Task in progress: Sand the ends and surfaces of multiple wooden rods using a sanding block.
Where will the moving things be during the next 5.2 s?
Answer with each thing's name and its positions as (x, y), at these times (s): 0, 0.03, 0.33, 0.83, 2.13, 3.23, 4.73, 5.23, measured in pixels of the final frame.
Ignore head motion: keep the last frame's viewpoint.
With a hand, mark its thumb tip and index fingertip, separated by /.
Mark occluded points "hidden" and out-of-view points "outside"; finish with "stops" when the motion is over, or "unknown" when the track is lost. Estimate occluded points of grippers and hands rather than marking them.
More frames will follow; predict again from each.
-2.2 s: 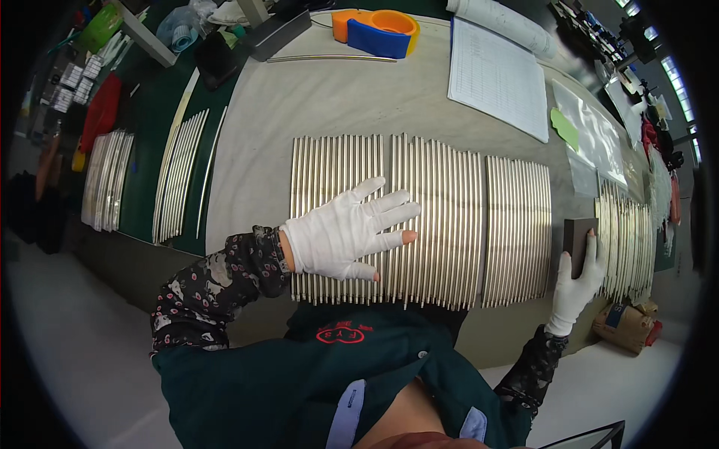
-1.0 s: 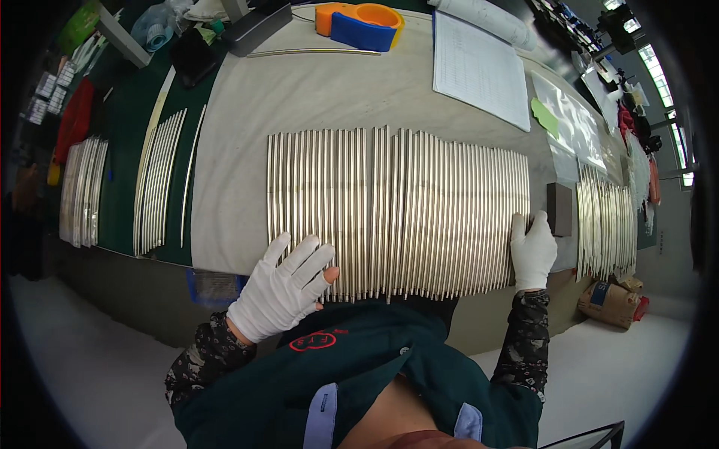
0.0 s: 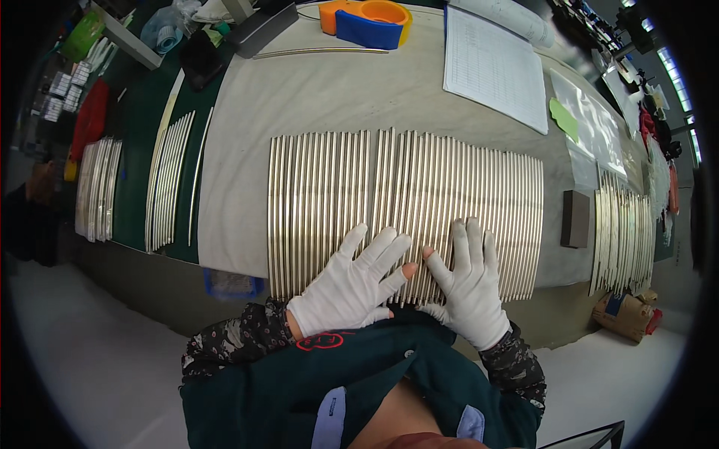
dark sanding block: (575, 219) (575, 219) (575, 219) (575, 219) (575, 219) (579, 210) (522, 151) (447, 145)
left hand: (386, 317)/(406, 265) (386, 318)/(406, 265) (365, 318)/(384, 264) (332, 314)/(349, 259) (386, 316)/(409, 271) (379, 271)/(414, 226) (384, 274)/(421, 227) (415, 285)/(452, 253)
right hand: (422, 311)/(427, 248) (423, 311)/(427, 248) (412, 309)/(423, 235) (379, 317)/(367, 252) (417, 140)/(401, 116) (568, 210)/(594, 195) (510, 159)/(530, 132) (450, 165)/(464, 130)

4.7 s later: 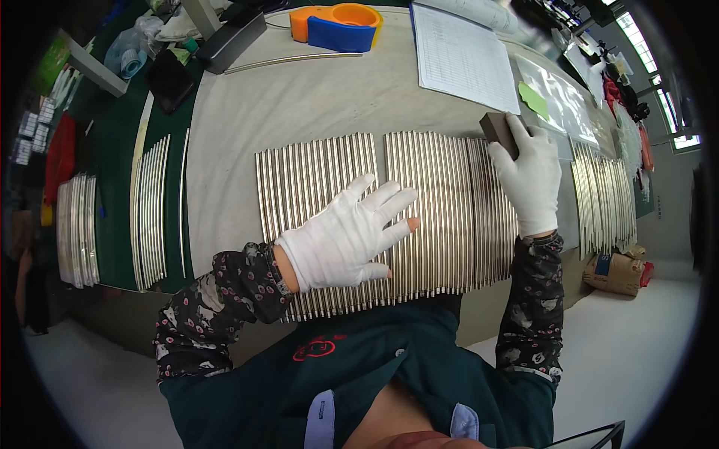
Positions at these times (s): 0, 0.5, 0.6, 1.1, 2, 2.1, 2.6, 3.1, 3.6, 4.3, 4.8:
dark sanding block: (501, 137) (431, 139) (468, 139) (552, 196) (551, 196) (549, 195) (527, 164) (499, 149) (559, 197) stops
row of shiny rods: (399, 219) (400, 215) (397, 216) (407, 217) (414, 215) (408, 215) (403, 216) (395, 215) (399, 215) (412, 215) (425, 218)
left hand: (385, 273)/(415, 222) (416, 279)/(447, 242) (409, 279)/(443, 241) (432, 268)/(471, 228) (488, 265)/(517, 229) (499, 256)/(521, 225) (480, 263)/(497, 234) (494, 272)/(498, 247) (516, 264)/(536, 237) (423, 288)/(462, 239) (390, 230)/(409, 173)
right hand: (490, 145)/(506, 117) (433, 159)/(443, 123) (462, 156)/(473, 125) (542, 201)/(564, 187) (538, 201)/(561, 188) (537, 202)/(561, 188) (513, 176)/(537, 152) (500, 163)/(514, 140) (550, 201)/(571, 188) (554, 197)/(572, 186) (550, 193)/(571, 183)

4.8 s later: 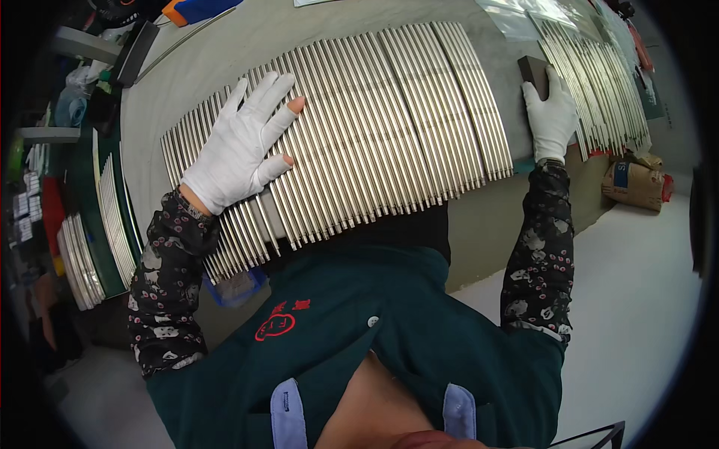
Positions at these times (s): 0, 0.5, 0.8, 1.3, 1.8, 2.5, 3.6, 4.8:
dark sanding block: (536, 77) (531, 74) (527, 74) (531, 184) (511, 197) (515, 191) (482, 199) (541, 208)
row of shiny rods: (339, 137) (349, 121) (358, 116) (363, 114) (364, 116) (365, 114) (362, 118) (357, 118)
left hand: (299, 162)/(305, 95) (444, 175)/(469, 129) (474, 154)/(499, 118) (484, 146)/(504, 115) (498, 144)/(513, 113) (497, 145)/(510, 112) (499, 144)/(512, 111) (503, 133)/(521, 93)
right hand: (524, 82)/(548, 67) (521, 78)/(544, 65) (517, 80)/(543, 65) (517, 203)/(546, 176) (490, 222)/(524, 184) (509, 207)/(537, 175) (509, 204)/(538, 171) (529, 218)/(560, 194)

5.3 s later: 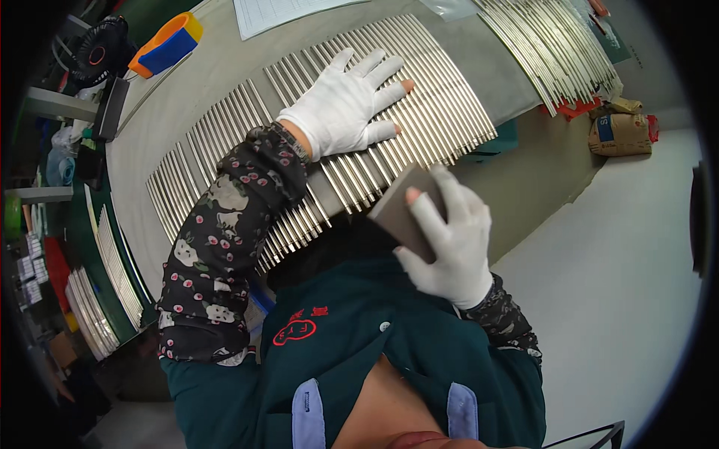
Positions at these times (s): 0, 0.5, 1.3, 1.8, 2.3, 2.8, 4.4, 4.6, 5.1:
dark sanding block: (411, 213) (518, 172) (446, 183) (429, 155) (468, 201) (436, 182) (431, 166) (423, 153) (462, 196)
left hand: (394, 131)/(403, 81) (406, 127)/(413, 78) (333, 117)/(342, 70) (340, 119)/(346, 69) (347, 115)/(355, 61) (339, 126)/(347, 74) (361, 137)/(372, 82) (362, 135)/(374, 80) (353, 140)/(363, 85)
right hand: (412, 240)/(419, 191) (489, 187)/(514, 150) (436, 214)/(440, 165) (418, 183)/(417, 134) (457, 235)/(465, 185) (426, 213)/(429, 163) (423, 192)/(423, 145) (420, 188)/(419, 138) (451, 231)/(454, 181)

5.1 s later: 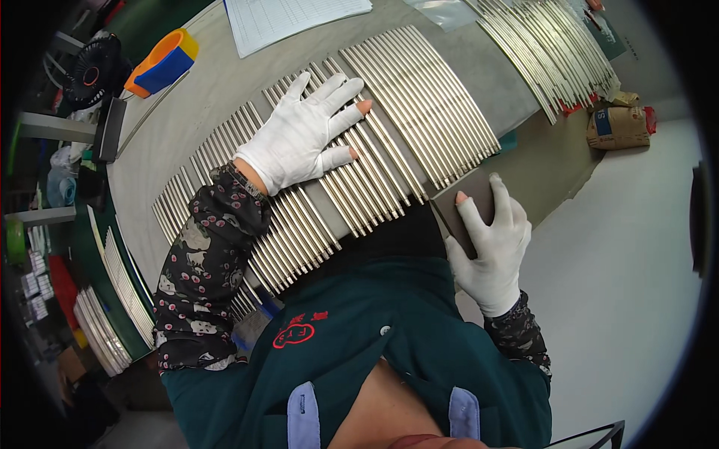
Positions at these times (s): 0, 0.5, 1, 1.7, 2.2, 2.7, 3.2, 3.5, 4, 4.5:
dark sanding block: (466, 210) (461, 223) (461, 208) (422, 153) (447, 211) (423, 176) (466, 230) (460, 226) (400, 163) (451, 237)
right hand: (456, 243)/(459, 197) (454, 253)/(454, 209) (451, 243)/(457, 194) (415, 184)/(414, 139) (439, 244)/(440, 197) (417, 207)/(415, 163) (458, 261)/(463, 218) (451, 259)/(456, 215) (397, 198)/(396, 152) (444, 264)/(443, 224)

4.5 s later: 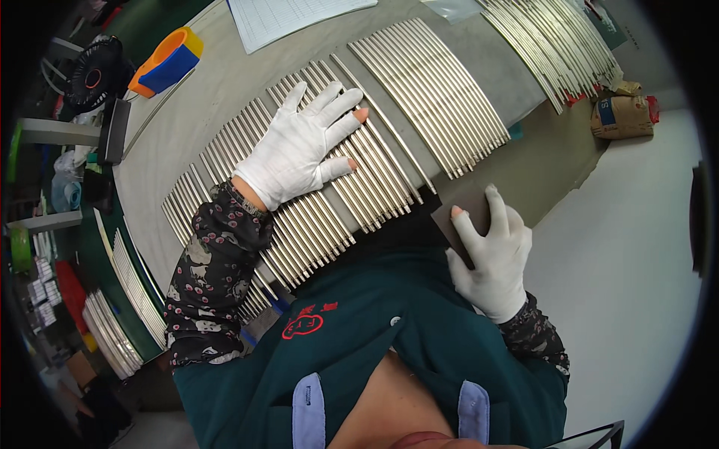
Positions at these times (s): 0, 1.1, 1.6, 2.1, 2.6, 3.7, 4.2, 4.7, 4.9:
dark sanding block: (463, 226) (428, 183) (474, 218) (473, 213) (443, 189) (451, 176) (436, 207) (442, 209) (531, 175)
left hand: (359, 168)/(369, 109) (360, 181)/(372, 117) (376, 174)/(388, 151) (381, 176)/(384, 159) (395, 174)/(394, 158) (404, 169)/(397, 159) (407, 170)/(398, 159) (403, 170)/(397, 161) (401, 173)/(397, 161)
right hand: (457, 254)/(456, 212) (423, 218)/(419, 170) (463, 250)/(471, 208) (462, 245)/(470, 200) (440, 226)/(439, 181) (447, 206)/(445, 163) (431, 240)/(423, 201) (442, 246)/(434, 204) (517, 199)/(532, 155)

